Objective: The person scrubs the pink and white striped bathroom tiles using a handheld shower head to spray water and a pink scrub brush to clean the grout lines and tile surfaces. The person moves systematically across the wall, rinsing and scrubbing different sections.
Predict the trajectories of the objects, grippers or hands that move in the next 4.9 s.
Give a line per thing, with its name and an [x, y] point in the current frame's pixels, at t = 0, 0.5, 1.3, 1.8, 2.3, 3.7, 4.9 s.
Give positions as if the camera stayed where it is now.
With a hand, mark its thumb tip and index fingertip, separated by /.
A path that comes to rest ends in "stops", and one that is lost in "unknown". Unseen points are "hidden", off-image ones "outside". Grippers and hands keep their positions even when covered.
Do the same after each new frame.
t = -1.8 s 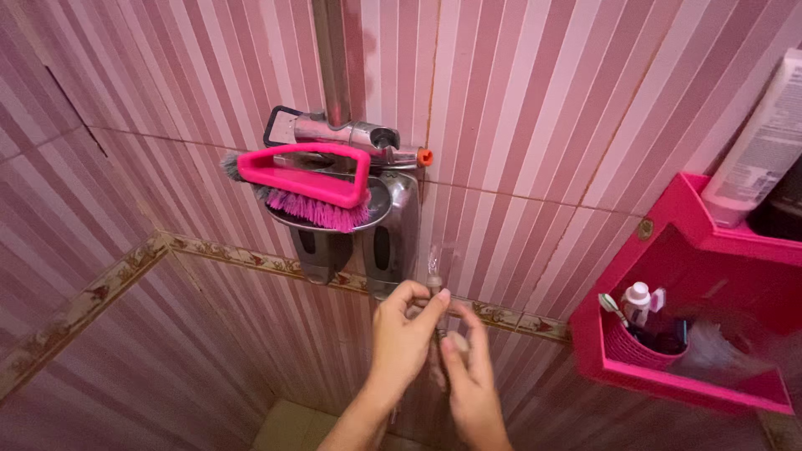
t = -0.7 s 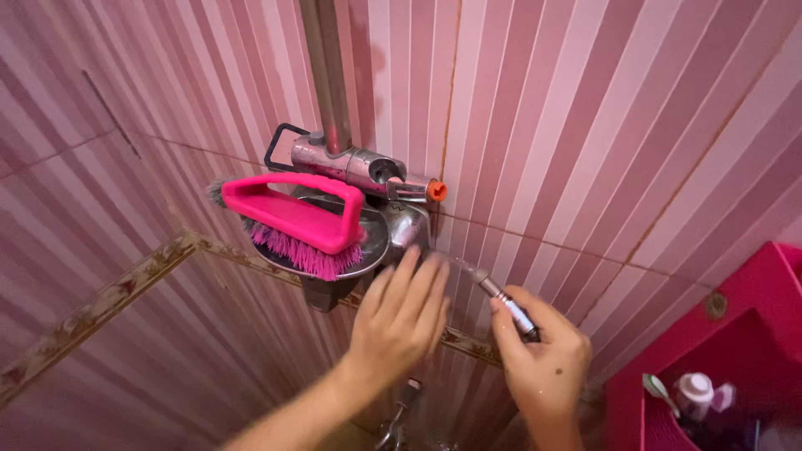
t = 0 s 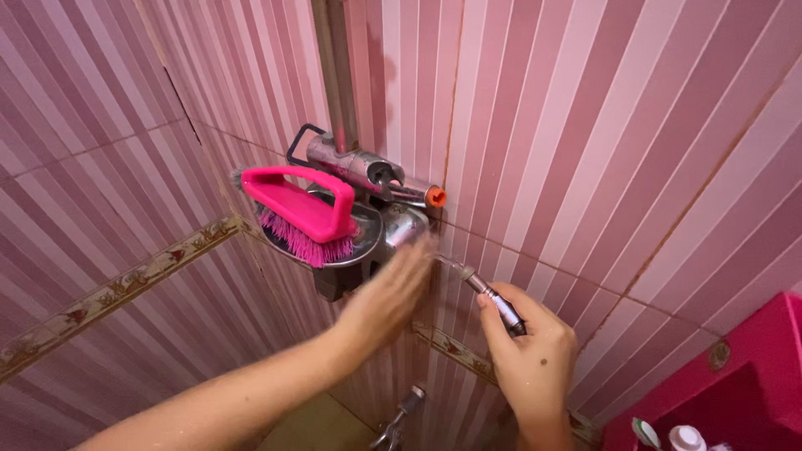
metal shower hose with chrome nozzle: [495, 301] [467, 259] [490, 318] [492, 313] [478, 310] [457, 277] [460, 225]
left hand: [407, 298]/[429, 251] [427, 281]/[415, 239] [402, 321]/[372, 288] [404, 354]/[429, 306] [403, 341]/[418, 296] [407, 309]/[369, 274] [412, 250]/[400, 216]
right hand: [487, 296]/[495, 284] [458, 256]/[469, 240] [481, 317]/[489, 305] [484, 312]/[493, 298] [468, 308]/[477, 295] [450, 278]/[461, 263] [452, 229]/[461, 214]

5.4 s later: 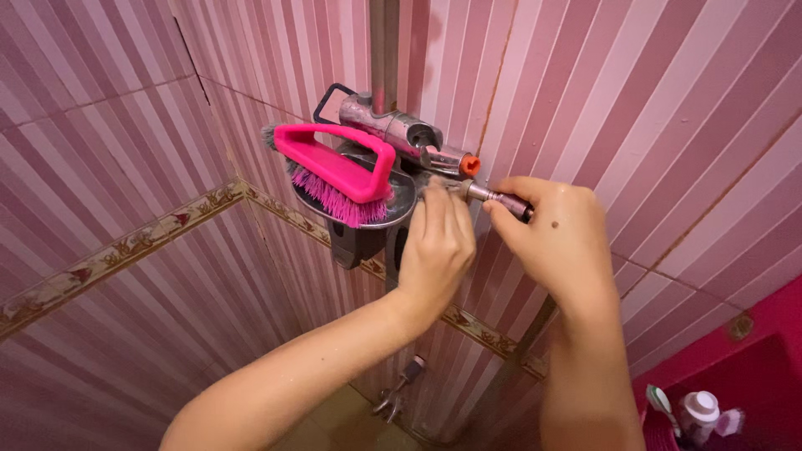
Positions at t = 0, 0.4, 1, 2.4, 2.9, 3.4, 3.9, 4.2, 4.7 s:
metal shower hose with chrome nozzle: [500, 200] [509, 267] [471, 326] [327, 241] [291, 213] [268, 201] [263, 182] [258, 188] [285, 260]
left hand: [453, 218]/[443, 186] [428, 287]/[411, 251] [384, 298]/[385, 286] [329, 223]/[316, 174] [336, 258]/[343, 213] [300, 223]/[305, 166] [321, 194]/[326, 142] [313, 243]/[327, 193] [347, 280]/[337, 243]
right hand: [491, 203]/[500, 186] [505, 261]/[517, 249] [462, 325]/[470, 315] [320, 234]/[336, 230] [287, 205]/[303, 206] [264, 195]/[280, 198] [262, 173]/[275, 178] [257, 180]/[272, 182] [282, 252]/[298, 258]

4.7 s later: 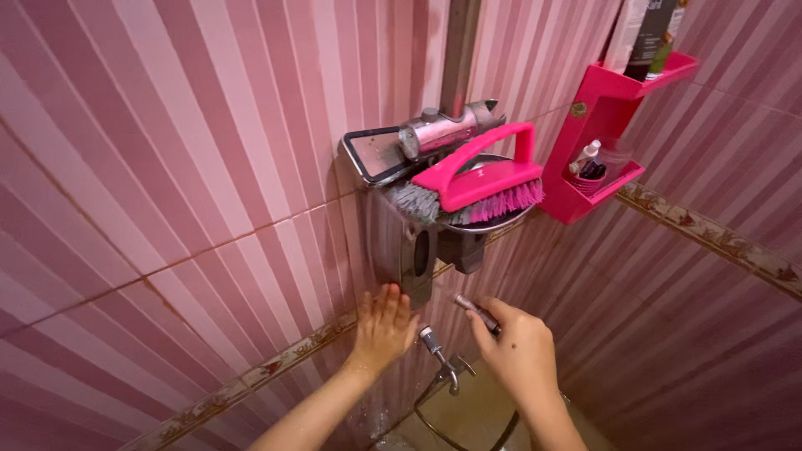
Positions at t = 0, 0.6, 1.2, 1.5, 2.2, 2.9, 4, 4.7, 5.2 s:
metal shower hose with chrome nozzle: [479, 313] [526, 272] [557, 226] [562, 220] [565, 210] [622, 65] [583, 16] [546, 90] [573, 90]
left hand: [417, 318]/[404, 295] [501, 297]/[459, 247] [536, 248]/[493, 227] [523, 237]/[478, 227] [510, 260]/[481, 226] [441, 66]/[388, 46] outside/[483, 20] [469, 122]/[446, 112] [448, 121]/[434, 117]
right hand: [471, 313]/[479, 300] [520, 272]/[526, 259] [557, 230]/[553, 217] [562, 223]/[556, 211] [561, 209]/[554, 196] [624, 68]/[615, 57] [584, 24]/[573, 14] [554, 100]/[535, 85] [577, 99]/[561, 91]

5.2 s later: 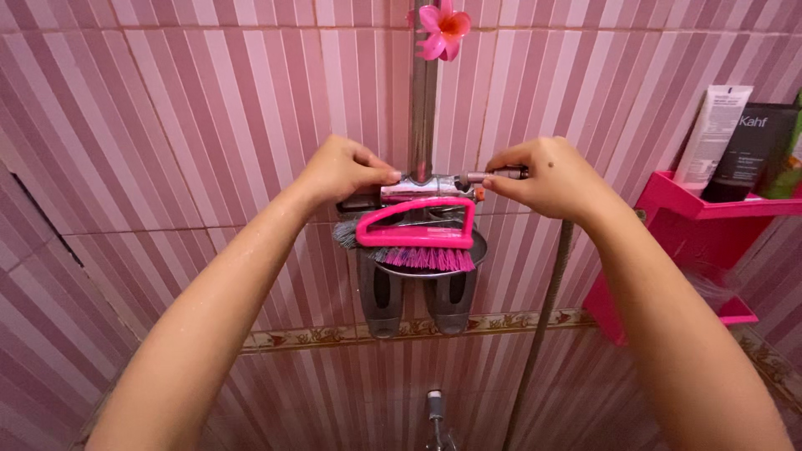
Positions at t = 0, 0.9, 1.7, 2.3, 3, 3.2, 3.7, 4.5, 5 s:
metal shower hose with chrome nozzle: [496, 175] [541, 300] [450, 345] [447, 322] [418, 352] [391, 359] [330, 365] [246, 309] [252, 279]
left hand: [391, 178]/[389, 173] [383, 405]/[386, 393] [404, 326]/[399, 341] [383, 301]/[383, 290] [418, 376]/[424, 372] [393, 384]/[386, 360] [289, 366]/[279, 391] [247, 284]/[265, 299] [247, 274]/[267, 281]
right hand: [491, 183]/[492, 174] [533, 302]/[545, 288] [440, 351]/[449, 339] [435, 322]/[439, 313] [422, 344]/[413, 353] [398, 353]/[386, 360] [335, 353]/[324, 360] [256, 308]/[249, 297] [250, 345]/[259, 340]

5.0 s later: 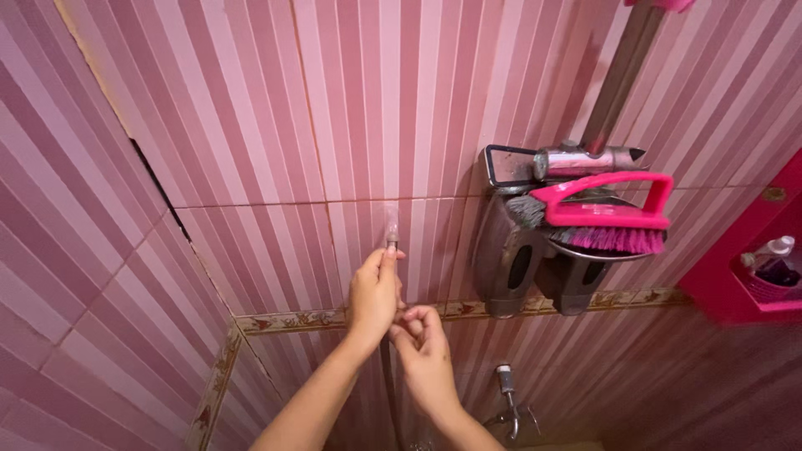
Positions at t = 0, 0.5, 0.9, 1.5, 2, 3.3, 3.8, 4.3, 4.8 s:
metal shower hose with chrome nozzle: [391, 257] [399, 260] [368, 262] [363, 232] [408, 240] [393, 265] [393, 269] [397, 269] [378, 278]
pink scrub brush: [599, 214] [599, 214] [599, 214] [592, 209] [597, 211] [444, 258] [441, 309] [443, 304] [447, 258]
left hand: [390, 252]/[405, 259] [393, 252]/[405, 281] [358, 281]/[377, 301] [354, 247]/[361, 266] [397, 250]/[398, 267] [380, 277]/[386, 285] [379, 284]/[386, 289] [387, 287]/[391, 292] [370, 297]/[375, 303]
right hand: [395, 327]/[401, 321] [408, 253]/[389, 261] [374, 233]/[356, 242] [611, 202]/[611, 155] [614, 239]/[586, 170] [425, 271]/[463, 238] [426, 320]/[459, 290] [433, 317]/[464, 286] [434, 270]/[470, 240]

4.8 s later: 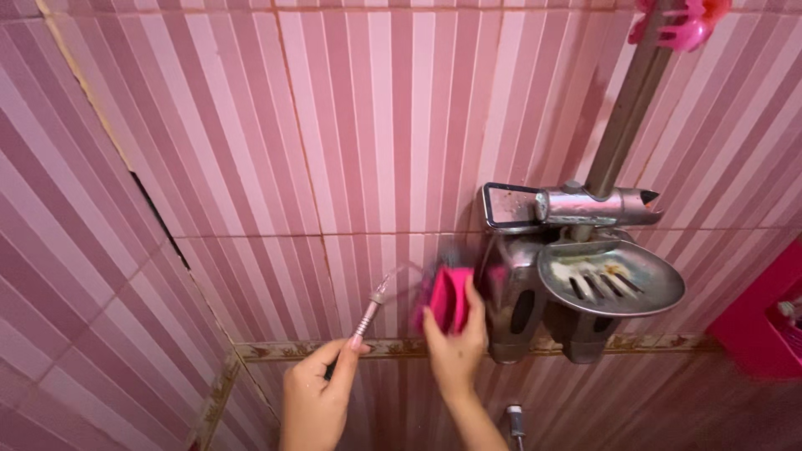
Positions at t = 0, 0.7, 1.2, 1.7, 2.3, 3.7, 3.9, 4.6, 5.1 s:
metal shower hose with chrome nozzle: [365, 321] [205, 258] [171, 256] [179, 272] [228, 259] [287, 165] [287, 150] [288, 189] [283, 216]
pink scrub brush: [447, 294] [435, 305] [294, 243] [337, 227] [384, 206] [419, 274] [412, 198] [349, 257] [410, 255]
left hand: [354, 342]/[362, 347] [196, 274]/[206, 284] [159, 278]/[176, 280] [168, 294]/[183, 295] [216, 283]/[233, 286] [274, 176]/[273, 199] [275, 163]/[274, 194] [271, 207]/[275, 218] [267, 235]/[265, 245]
right hand: [429, 310]/[467, 280] [404, 315]/[434, 288] [286, 274]/[266, 237] [309, 252]/[314, 223] [357, 234]/[373, 202] [398, 287]/[419, 258] [386, 227]/[414, 194] [343, 290]/[344, 260] [392, 279]/[413, 254]

